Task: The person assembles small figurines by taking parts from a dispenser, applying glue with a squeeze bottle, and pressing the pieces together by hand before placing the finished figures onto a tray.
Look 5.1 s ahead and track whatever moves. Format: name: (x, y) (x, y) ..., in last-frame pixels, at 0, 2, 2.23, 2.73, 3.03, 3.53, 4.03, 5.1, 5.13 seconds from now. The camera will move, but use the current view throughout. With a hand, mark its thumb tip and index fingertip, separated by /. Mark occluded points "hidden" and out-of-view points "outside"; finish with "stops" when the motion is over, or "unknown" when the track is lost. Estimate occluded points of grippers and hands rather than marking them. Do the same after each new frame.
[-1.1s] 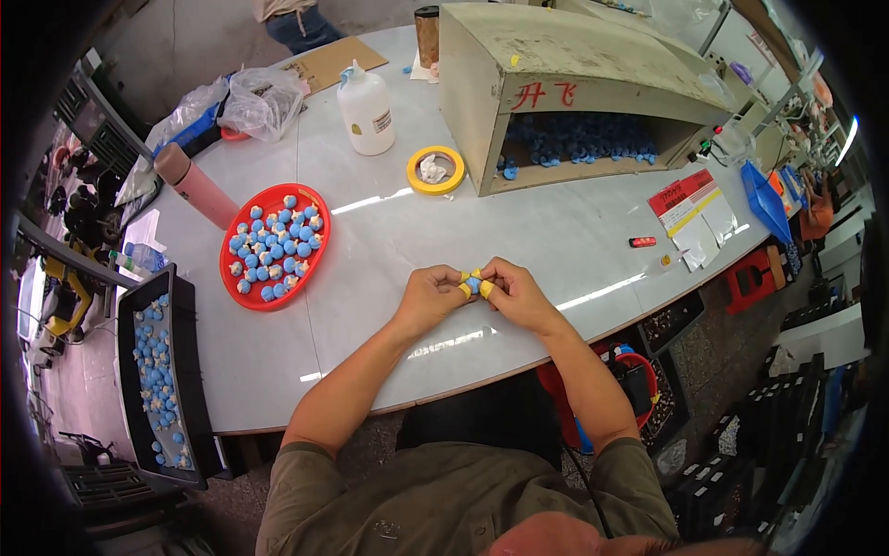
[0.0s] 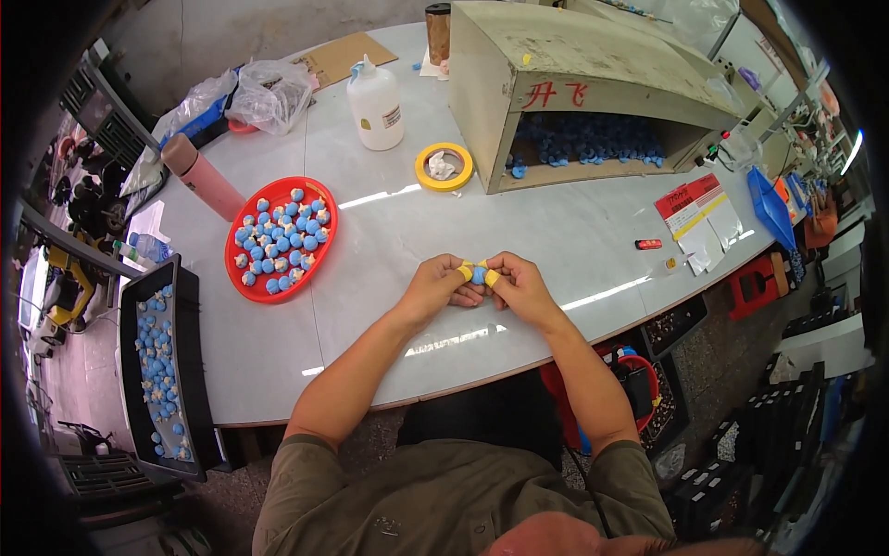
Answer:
left hand: (470, 269)/(475, 271) (362, 315)/(352, 292) (362, 322)/(351, 307) (362, 325)/(340, 305) (371, 314)/(354, 294) (378, 326)/(354, 305) (359, 335)/(353, 317) (357, 334)/(329, 321) (358, 334)/(331, 320)
right hand: (488, 274)/(485, 271) (458, 248)/(450, 238) (457, 249)/(450, 240) (455, 258)/(453, 248) (459, 259)/(457, 249) (466, 263)/(468, 257) (459, 265)/(463, 257) (452, 281)/(456, 273) (453, 281)/(457, 272)

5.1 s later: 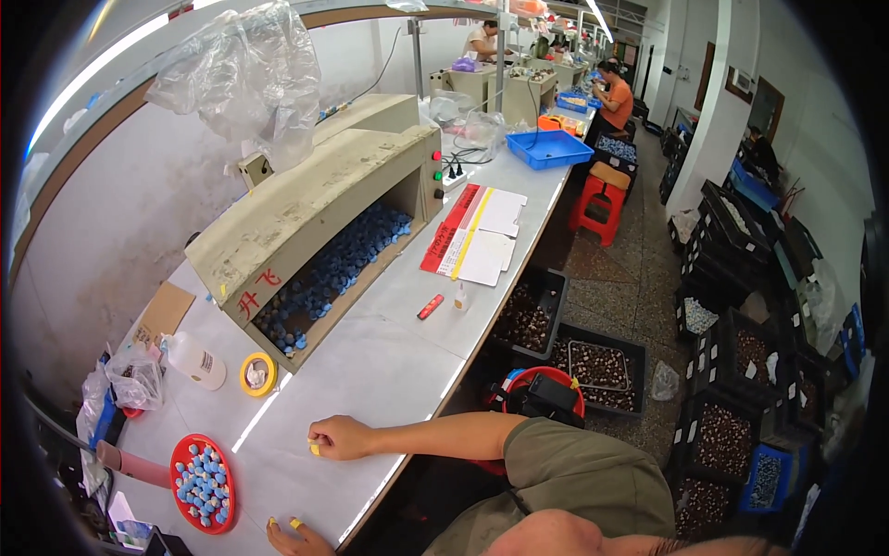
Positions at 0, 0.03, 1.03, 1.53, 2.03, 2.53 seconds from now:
left hand: (295, 519)/(273, 520) (295, 518)/(273, 519) (309, 511)/(275, 503) (296, 505)/(265, 501) (292, 511)/(268, 505) (306, 522)/(282, 515)
right hand: (319, 449)/(319, 440) (319, 448)/(320, 440) (324, 441)/(324, 429) (451, 464)/(454, 454) (524, 457)/(526, 457) (445, 341)/(446, 337)

